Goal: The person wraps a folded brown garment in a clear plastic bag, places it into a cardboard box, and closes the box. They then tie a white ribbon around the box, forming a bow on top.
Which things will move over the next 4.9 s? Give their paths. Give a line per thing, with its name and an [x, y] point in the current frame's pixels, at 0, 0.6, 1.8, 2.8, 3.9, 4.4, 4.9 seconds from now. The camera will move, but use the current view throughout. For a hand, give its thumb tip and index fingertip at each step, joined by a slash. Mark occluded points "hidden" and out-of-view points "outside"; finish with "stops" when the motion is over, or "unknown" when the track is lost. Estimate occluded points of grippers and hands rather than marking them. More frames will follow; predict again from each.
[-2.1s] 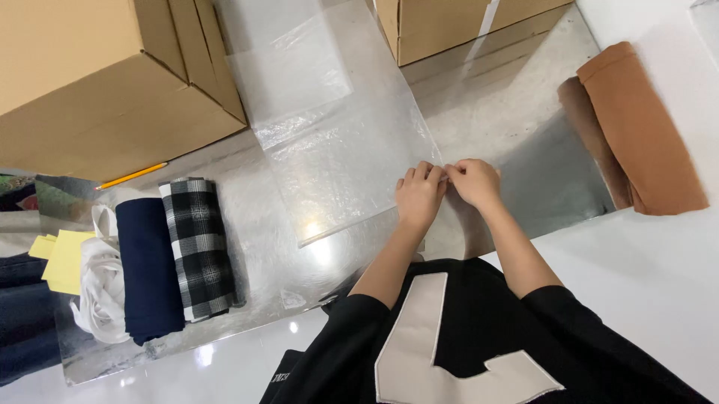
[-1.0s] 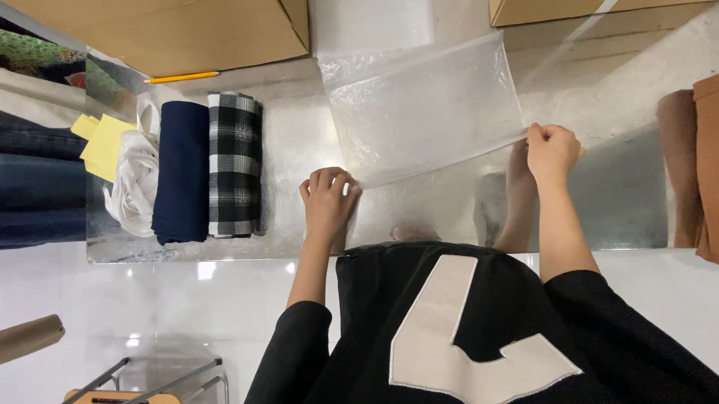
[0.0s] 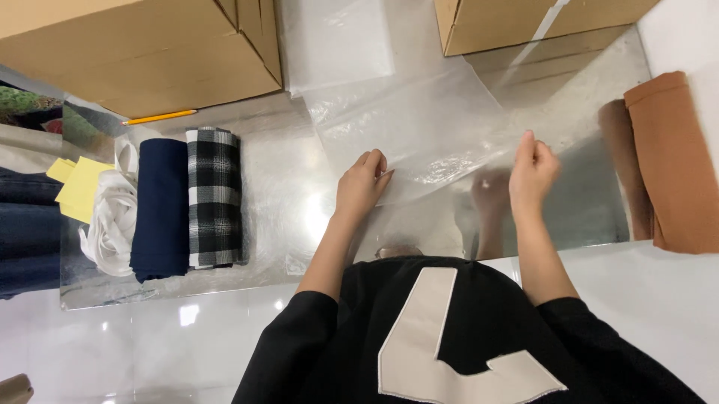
clear plastic bag: [413, 132] [394, 144] [399, 60] [432, 72] [382, 68] stops
rolled brown garment: [674, 163] [674, 163] [674, 163] [663, 161] [427, 163] [458, 105] [515, 95]
left hand: [389, 176]/[381, 172] [390, 155]/[378, 155] [393, 151]/[381, 151] [397, 175]/[374, 150] [381, 120]/[370, 134] [400, 107]/[410, 115] [403, 157]/[381, 128]
right hand: [530, 136]/[521, 163] [377, 140]/[386, 111] [333, 78]/[370, 38] [615, 173]/[682, 161] [494, 144]/[458, 148] [456, 103]/[462, 91] [524, 76]/[531, 83]

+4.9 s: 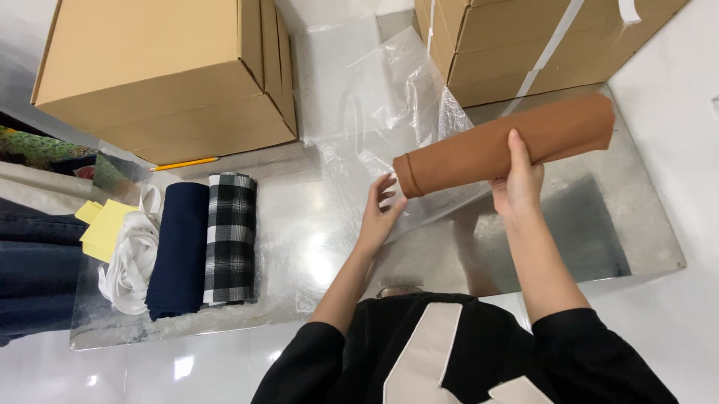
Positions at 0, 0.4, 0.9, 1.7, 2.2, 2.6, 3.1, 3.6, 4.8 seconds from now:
clear plastic bag: [393, 126] [399, 140] [386, 146] [377, 157] [392, 167] [397, 159] [388, 140] [379, 137] [391, 163]
rolled brown garment: [506, 144] [506, 196] [468, 201] [412, 184] [397, 149] [386, 150] [375, 119] [360, 95] [363, 94]
left hand: [408, 198]/[387, 173] [400, 237]/[399, 218] [371, 203]/[386, 192] [369, 225]/[387, 196] [399, 254]/[403, 227] [371, 225]/[367, 237] [364, 220]/[359, 236] [362, 231]/[357, 244] [351, 241]/[351, 247]
right hand: [512, 128]/[519, 134] [500, 181]/[502, 164] [460, 213]/[462, 177] [408, 150]/[424, 153] [409, 129]/[420, 106] [379, 177]/[387, 146] [360, 136]/[370, 114] [356, 116]/[357, 89] [437, 203]/[445, 183]

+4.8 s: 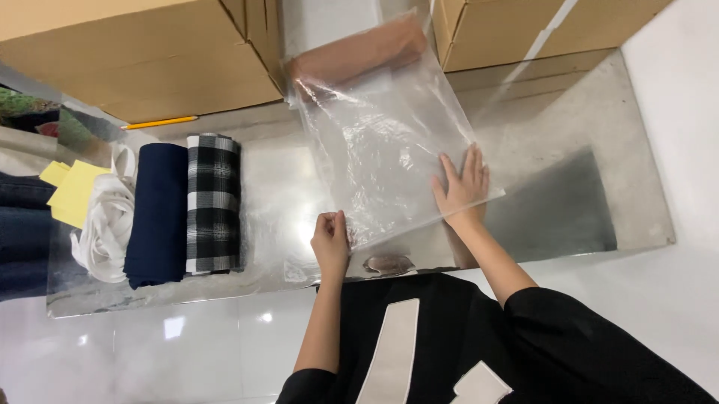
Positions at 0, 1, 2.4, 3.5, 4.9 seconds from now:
clear plastic bag: [388, 135] [379, 167] [381, 172] [383, 169] [378, 180]
rolled brown garment: [357, 54] [358, 81] [365, 90] [367, 100] [367, 100]
left hand: [341, 216]/[341, 222] [326, 248]/[323, 244] [345, 122]/[324, 95] [342, 159]/[327, 138] [322, 224]/[314, 200]
right hand: [432, 177]/[442, 156] [413, 246]/[436, 214] [381, 113]/[385, 83] [355, 156]/[350, 135] [386, 219]/[396, 194]

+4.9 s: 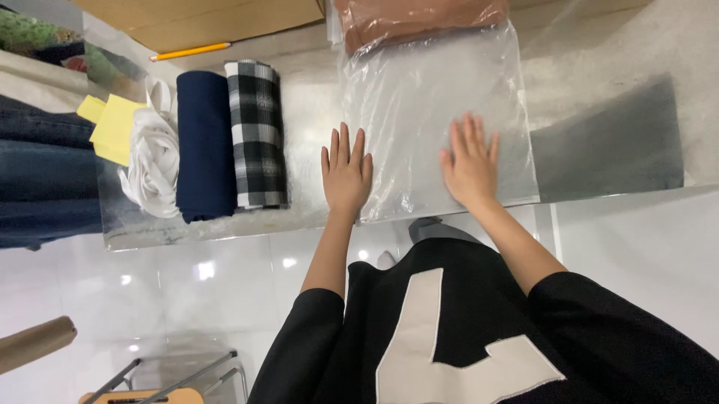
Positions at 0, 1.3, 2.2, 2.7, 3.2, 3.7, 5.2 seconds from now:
clear plastic bag: [433, 107] [433, 109] [422, 102] [432, 106] [427, 107] [432, 72] [462, 86]
rolled brown garment: [421, 19] [421, 19] [421, 19] [421, 19] [418, 14] outside [448, 57]
left hand: [370, 156]/[362, 130] [365, 193]/[364, 189] [341, 178]/[343, 178] [327, 148]/[334, 145] [349, 113]/[345, 113] [319, 51]/[318, 53] [362, 139]/[366, 148]
right hand: [441, 150]/[451, 122] [360, 192]/[362, 187] [497, 189]/[503, 190] [544, 135]/[542, 131] [504, 90]/[509, 89] outside/[535, 7] [571, 114]/[577, 124]

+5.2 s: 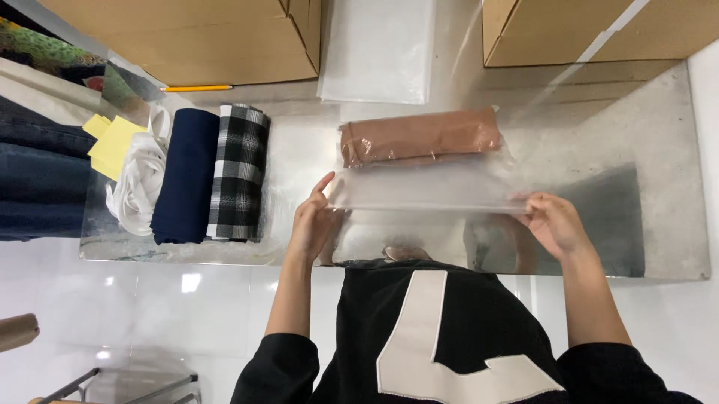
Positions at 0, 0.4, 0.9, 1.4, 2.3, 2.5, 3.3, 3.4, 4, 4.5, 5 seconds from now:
clear plastic bag: [427, 165] [424, 179] [426, 184] [418, 205] [418, 194] [420, 188] [420, 164] [420, 169] [423, 171] stops
rolled brown garment: [419, 137] [418, 146] [420, 151] [418, 181] [420, 165] [420, 160] [421, 135] [421, 139] [422, 144] stops
left hand: [328, 200]/[330, 209] [322, 162]/[322, 166] [349, 143]/[342, 141] [351, 162]/[341, 156] [347, 169]/[322, 165] [351, 164]/[334, 164] [344, 195]/[326, 177] [344, 202]/[331, 183] [407, 182]/[411, 150] [399, 208]/[403, 182] [393, 211]/[394, 184]
right hand: [530, 202]/[533, 213] [517, 151]/[513, 156] [466, 123]/[483, 128] [468, 162]/[481, 163] [476, 164]/[496, 161] [477, 156]/[492, 149] [499, 183]/[512, 166] [496, 189]/[507, 173] [425, 169]/[426, 136] [408, 197]/[397, 179] [425, 210]/[421, 185]

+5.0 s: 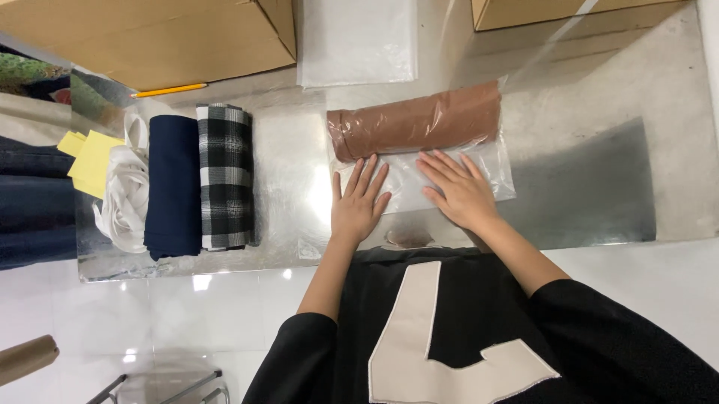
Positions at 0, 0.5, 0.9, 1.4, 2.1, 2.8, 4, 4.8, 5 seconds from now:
clear plastic bag: [420, 148] [422, 145] [418, 156] [419, 149] [417, 153] [446, 159] [656, 191] stops
rolled brown garment: [415, 122] [415, 122] [415, 122] [415, 120] [414, 121] [435, 122] [666, 170] stops
left hand: [390, 194]/[387, 166] [386, 198]/[381, 168] [380, 169]/[372, 149] [399, 158]/[388, 125] [356, 180]/[319, 155] [357, 168]/[344, 144] [408, 138]/[404, 117] outside/[180, 6] outside/[193, 16]
right hand: [422, 190]/[416, 164] [491, 176]/[500, 146] [456, 138]/[469, 106] [399, 136]/[407, 101] [510, 143]/[539, 128] [516, 155]/[521, 154] [500, 139]/[532, 99] [426, 67]/[419, 49] [423, 71]/[416, 56]

